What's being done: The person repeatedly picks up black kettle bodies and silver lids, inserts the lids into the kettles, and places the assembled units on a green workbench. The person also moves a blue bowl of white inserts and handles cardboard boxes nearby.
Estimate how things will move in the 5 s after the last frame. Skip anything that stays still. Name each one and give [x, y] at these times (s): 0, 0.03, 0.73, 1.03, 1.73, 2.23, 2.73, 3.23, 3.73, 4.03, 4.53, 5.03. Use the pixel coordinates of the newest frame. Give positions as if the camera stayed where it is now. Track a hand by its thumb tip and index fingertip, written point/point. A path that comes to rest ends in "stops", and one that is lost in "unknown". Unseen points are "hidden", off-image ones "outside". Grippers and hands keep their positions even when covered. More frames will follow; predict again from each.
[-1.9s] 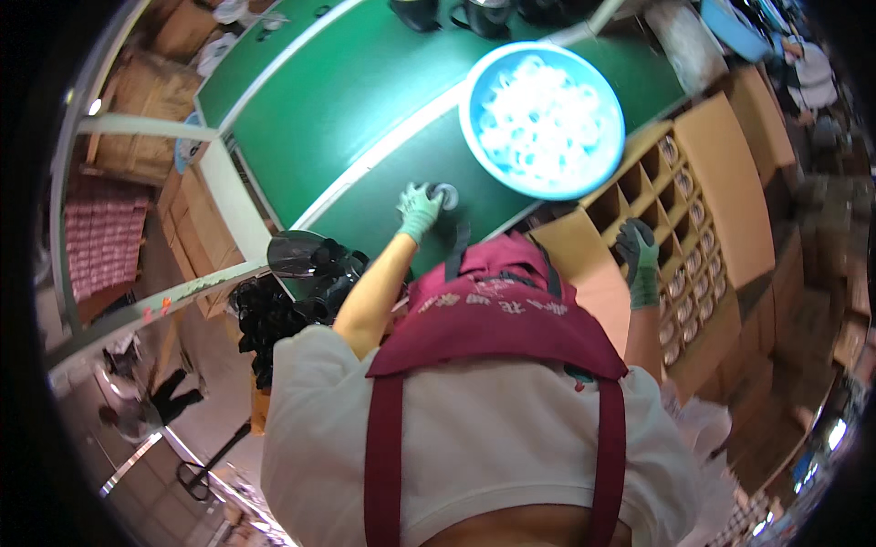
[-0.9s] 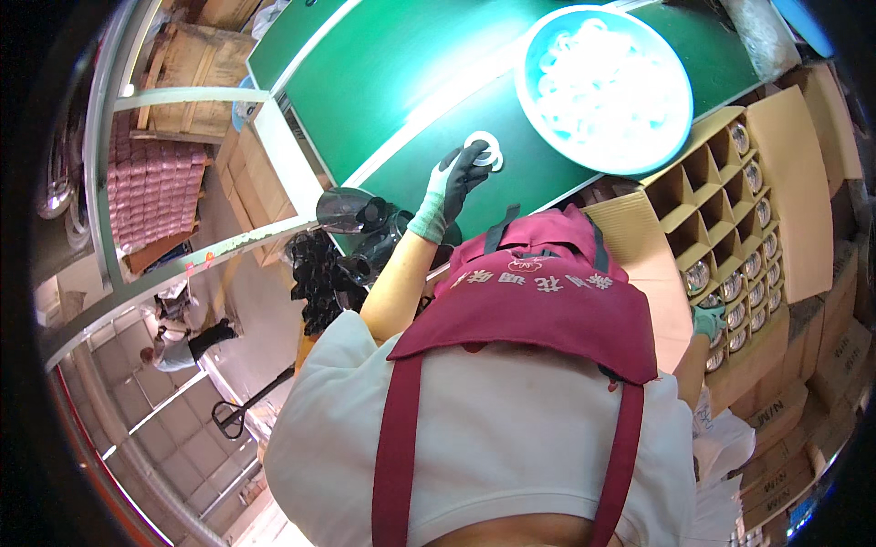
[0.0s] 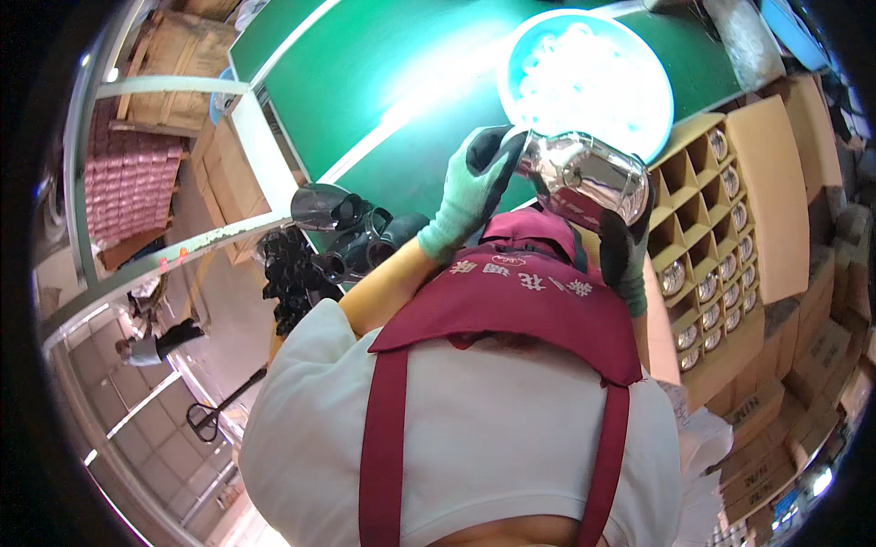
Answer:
white silicone ring: [521, 148] [510, 144] [502, 170] [540, 136] [493, 125] hidden hidden hidden hidden hidden hidden hidden
white silicone ring: [467, 164] [467, 164] [467, 164] [467, 164] [467, 164] [467, 164] [467, 164] [467, 164] [467, 164] [467, 164] [467, 168] [506, 155]
silver glass liner: [586, 175] [577, 171] [540, 167] [541, 159] [523, 138] hidden hidden hidden outside outside stops
black kettle body: [405, 235] [405, 235] [405, 235] [407, 234] [412, 231] [464, 164] [477, 134] [436, 45] outside outside stops
black kettle body: [324, 206] [324, 206] [324, 206] [324, 206] [324, 206] [324, 206] [324, 206] [324, 206] [324, 206] [322, 211] [316, 207] [427, 154]
black kettle body: [359, 250] [359, 250] [359, 250] [359, 250] [359, 250] [359, 250] [359, 250] [359, 250] [359, 250] [354, 249] [349, 246] [403, 191]
left hand: [507, 144]/[508, 134] [503, 143]/[505, 133] [475, 156]/[474, 131] [418, 176]/[422, 151] [382, 234]/[375, 204] [393, 179]/[398, 160] [421, 151]/[413, 108] [398, 128]/[364, 102] [337, 251]/[298, 251] [355, 227]/[313, 222] [336, 222]/[302, 216] [391, 163]/[382, 150]
right hand: [606, 225]/[639, 182] [589, 214]/[628, 164] [558, 210]/[569, 154] [527, 186]/[527, 139] [529, 159]/[524, 133] [522, 164]/[513, 119] [539, 146]/[514, 84] [467, 61]/[459, 17] outside [539, 76]/[533, 63] [464, 192]/[468, 167] [522, 162]/[517, 156]

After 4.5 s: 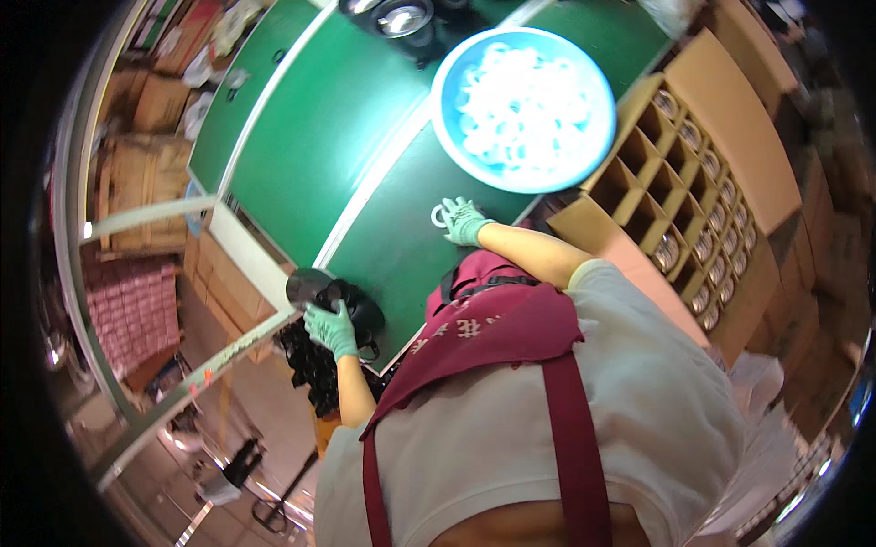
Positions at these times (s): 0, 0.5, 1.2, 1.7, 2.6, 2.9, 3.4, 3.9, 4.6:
white silicone ring: [442, 215] [471, 199] [503, 237] [497, 242] [513, 183] [479, 207] [497, 214] [542, 185] hidden
silver glass liner: [665, 252] [665, 252] [665, 252] [662, 245] [621, 219] [567, 201] [530, 211] [551, 213] [534, 219]
black kettle body: [315, 291] [399, 219] [426, 195] [426, 195] [426, 195] [426, 195] [426, 195] [436, 202] [440, 234]
black kettle body: [356, 320] [388, 260] [372, 222] [372, 222] [372, 222] [372, 222] [372, 222] [372, 222] hidden
left hand: [338, 301]/[305, 303] [368, 237]/[356, 227] [500, 245]/[506, 221] [494, 229]/[489, 234] [507, 193]/[505, 175] [490, 233]/[474, 194] [503, 241]/[472, 179] [429, 176]/[411, 159] [385, 244]/[391, 220]
right hand: [446, 239]/[444, 214] [486, 200]/[481, 195] [510, 241]/[510, 223] [641, 251]/[676, 239] [630, 264]/[648, 231] [584, 230]/[595, 202] [527, 241]/[549, 210] [552, 225]/[533, 192] [538, 216]/[521, 189]

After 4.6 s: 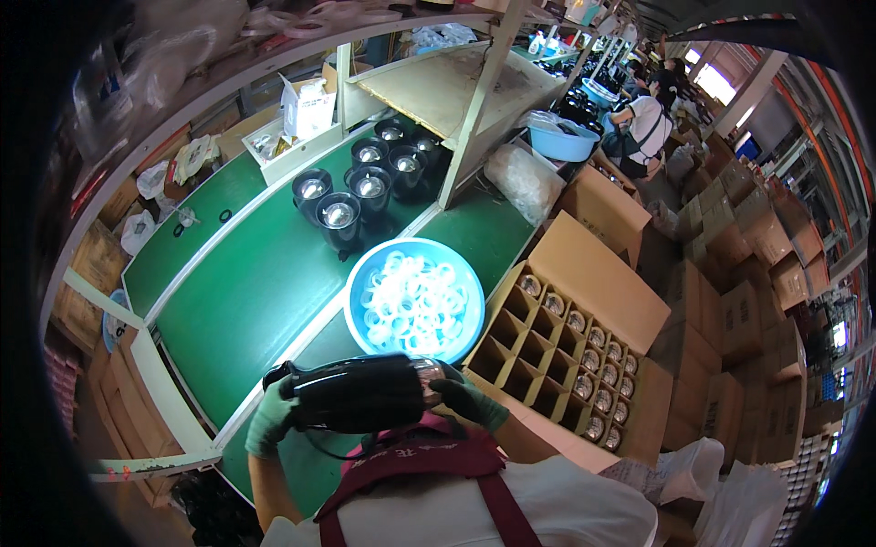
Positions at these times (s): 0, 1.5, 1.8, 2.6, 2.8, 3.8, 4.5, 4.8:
white silicone ring: hidden hidden hidden hidden [370, 337] [413, 347] [368, 360] [379, 349]
silver glass liner: [427, 382] [300, 220] stops
silver glass liner: [593, 428] hidden hidden [584, 385] [583, 378] [457, 356] [395, 370] [400, 365]
black kettle body: [353, 395] [302, 226] stops
black kettle body: hidden [292, 379] [303, 382] [308, 389] [308, 389] [308, 389] [316, 397] [307, 398]
left hand: [311, 395]/[316, 379] [310, 388]/[268, 364] [311, 402]/[277, 366] [379, 350]/[371, 343] [381, 354]/[367, 343] [409, 362]/[404, 343] [299, 364]/[265, 355] [293, 400]/[273, 394]
right hand: [430, 381]/[415, 364] [296, 256]/[290, 228] [343, 283]/[342, 265] [570, 386]/[585, 375] [563, 388]/[583, 376] [475, 373]/[476, 347] [424, 385]/[419, 356] [422, 404]/[416, 376]

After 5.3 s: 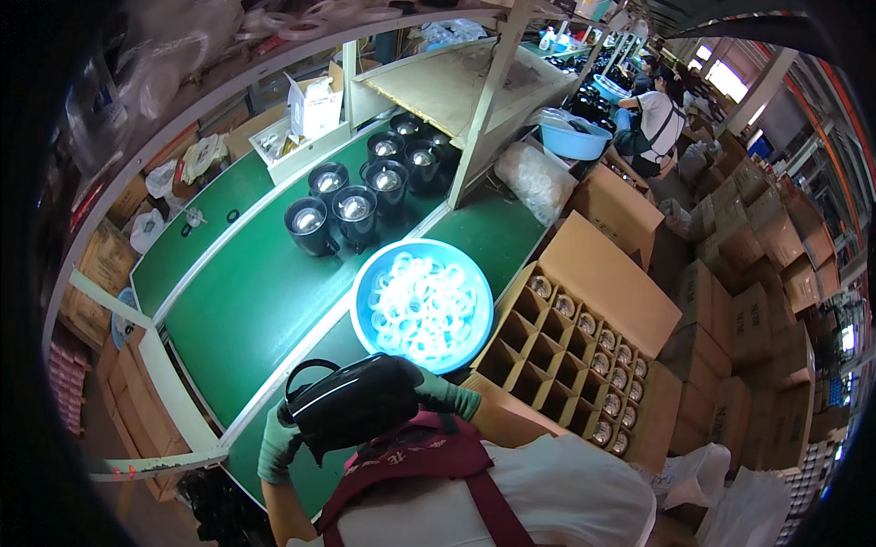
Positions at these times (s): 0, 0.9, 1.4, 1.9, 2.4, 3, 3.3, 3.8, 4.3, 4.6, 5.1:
silver glass liner: [367, 344] [306, 293] [296, 260] [289, 270] [289, 270] [289, 270] hidden hidden hidden hidden hidden
black kettle body: [353, 402] [300, 313] [303, 262] stops
bunch of black kettle bodies: hidden hidden hidden hidden hidden hidden hidden [259, 538] [256, 536] [280, 499] [275, 503]
left hand: [318, 421]/[311, 393] [310, 421]/[296, 415] [345, 448]/[336, 446] [369, 429]/[352, 424] [387, 466]/[375, 466] [410, 525]/[410, 529] outside outside [334, 535]/[327, 546] [337, 539]/[321, 544] [341, 534]/[329, 540]
right hand: [390, 394]/[377, 359] [323, 329]/[316, 306] [316, 294]/[303, 269] [378, 394]/[369, 391] [399, 426]/[391, 423] [341, 491]/[344, 492] [299, 544]/[303, 546] [263, 520]/[266, 513] [246, 516]/[252, 517] [269, 474]/[274, 482] [272, 493]/[261, 475]

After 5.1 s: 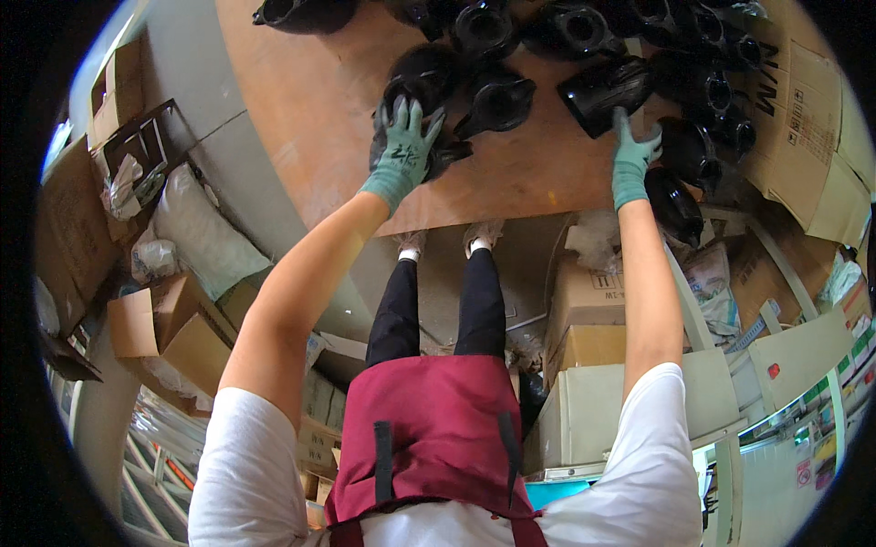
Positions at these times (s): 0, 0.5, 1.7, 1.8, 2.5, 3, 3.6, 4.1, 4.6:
bunch of black kettle bodies: [422, 112] [391, 101] [396, 59] [398, 61] [359, 229] [253, 373] outside [601, 506] [616, 517]
bunch of black kettle bodies: [606, 96] [599, 98] [526, 108] [528, 108] [468, 231] [376, 451] outside outside outside
black kettle body: [572, 30] [572, 30] [572, 30] [572, 30] [518, 153] [410, 400] [577, 537] [584, 521] [593, 522]
left hand: [437, 155]/[438, 106] [387, 110]/[388, 44] [394, 66]/[406, 15] [392, 64]/[405, 16] [358, 233]/[344, 193] [257, 387]/[232, 370] [515, 540]/[541, 539] [598, 503]/[626, 499] [596, 511]/[627, 517]
right hand: [621, 109]/[655, 120] [612, 103]/[654, 70] [528, 98]/[584, 38] [535, 95]/[591, 34] [480, 211]/[513, 165] [384, 443]/[424, 432] [539, 536]/[566, 535] [563, 519]/[585, 515] [550, 541]/[563, 539]

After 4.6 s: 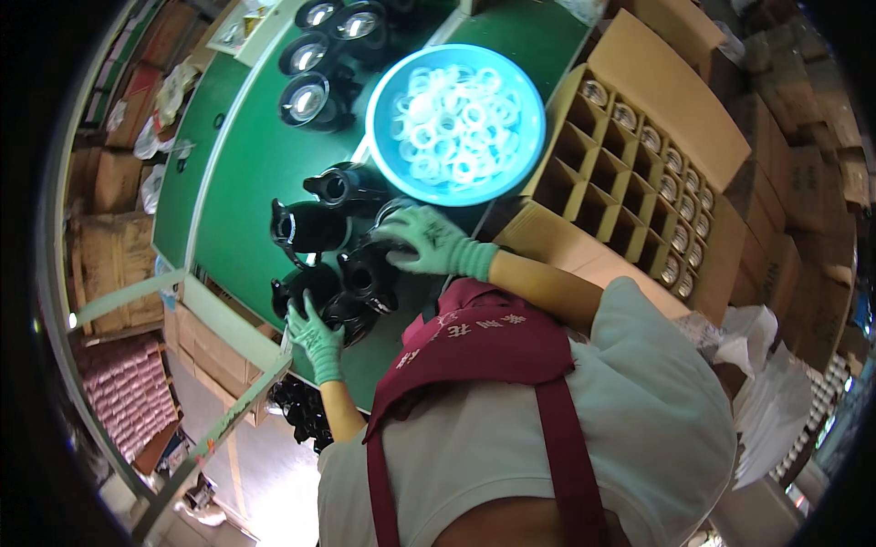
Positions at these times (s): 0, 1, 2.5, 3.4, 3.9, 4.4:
white silicone ring: hidden [444, 153] [437, 144] [438, 159] [453, 150] [471, 147]
silver glass liner: hidden [649, 271] [564, 140] [505, 149] [486, 161] [506, 159]
black kettle body: [350, 187] [350, 187] [350, 187] [350, 187] [348, 178] [332, 183]
left hand: [341, 325]/[305, 290] [457, 159]/[449, 155] [446, 145]/[432, 139] [450, 182]/[423, 149] [350, 159]/[324, 138] [300, 187]/[294, 165]
right hand: [394, 261]/[379, 235] [634, 279]/[661, 268] [593, 164]/[591, 141] [533, 176]/[537, 142] [523, 171]/[493, 158] [553, 154]/[509, 141]

